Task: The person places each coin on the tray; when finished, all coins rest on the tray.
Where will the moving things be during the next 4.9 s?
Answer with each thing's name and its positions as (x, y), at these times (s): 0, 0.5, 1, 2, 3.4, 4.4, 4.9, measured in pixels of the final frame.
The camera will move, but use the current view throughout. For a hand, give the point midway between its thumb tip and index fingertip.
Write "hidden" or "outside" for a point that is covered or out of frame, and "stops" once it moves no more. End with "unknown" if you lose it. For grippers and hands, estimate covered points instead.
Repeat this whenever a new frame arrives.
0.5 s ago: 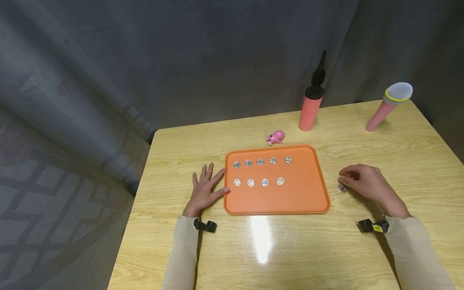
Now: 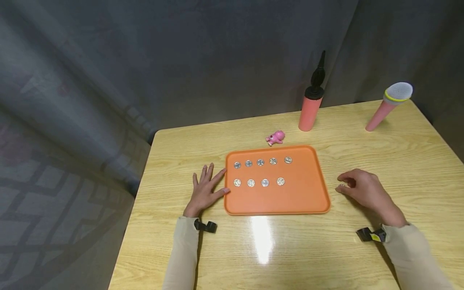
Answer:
silver coin: (343, 187) (346, 183) (347, 183) (346, 184) (343, 185) (347, 176) (348, 172)
right hand: (342, 185) (349, 183) (348, 185) (350, 185) (348, 185) (349, 185) (355, 181)

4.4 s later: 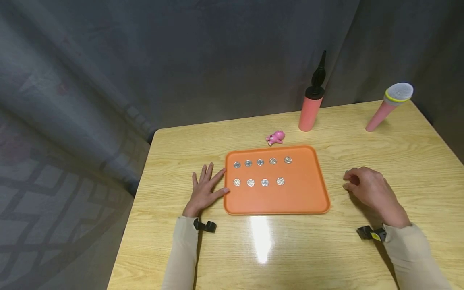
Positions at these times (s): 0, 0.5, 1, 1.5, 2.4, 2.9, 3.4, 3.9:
silver coin: (347, 177) (348, 172) (350, 174) (347, 172) (351, 172) (350, 174) (345, 172) (334, 169)
right hand: (349, 185) (355, 181) (356, 179) (353, 171) (355, 175) (354, 173) (351, 169) (340, 166)

